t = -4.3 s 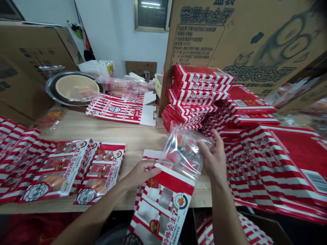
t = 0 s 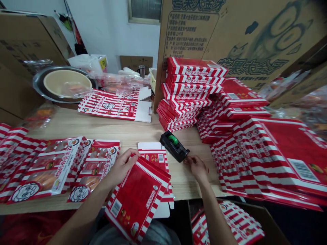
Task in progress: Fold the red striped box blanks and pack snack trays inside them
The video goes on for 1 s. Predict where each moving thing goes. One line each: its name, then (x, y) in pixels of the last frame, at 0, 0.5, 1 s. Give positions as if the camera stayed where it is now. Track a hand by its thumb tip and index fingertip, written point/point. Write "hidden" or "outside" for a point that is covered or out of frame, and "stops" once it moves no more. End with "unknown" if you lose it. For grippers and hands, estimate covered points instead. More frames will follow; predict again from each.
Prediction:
red and white striped windowed box: (138, 199) (133, 209) (115, 191)
left hand: (136, 155)/(138, 157) (154, 168)/(155, 171) (116, 142)/(121, 146)
right hand: (187, 154)/(187, 158) (158, 188)/(156, 153) (146, 169)/(142, 171)

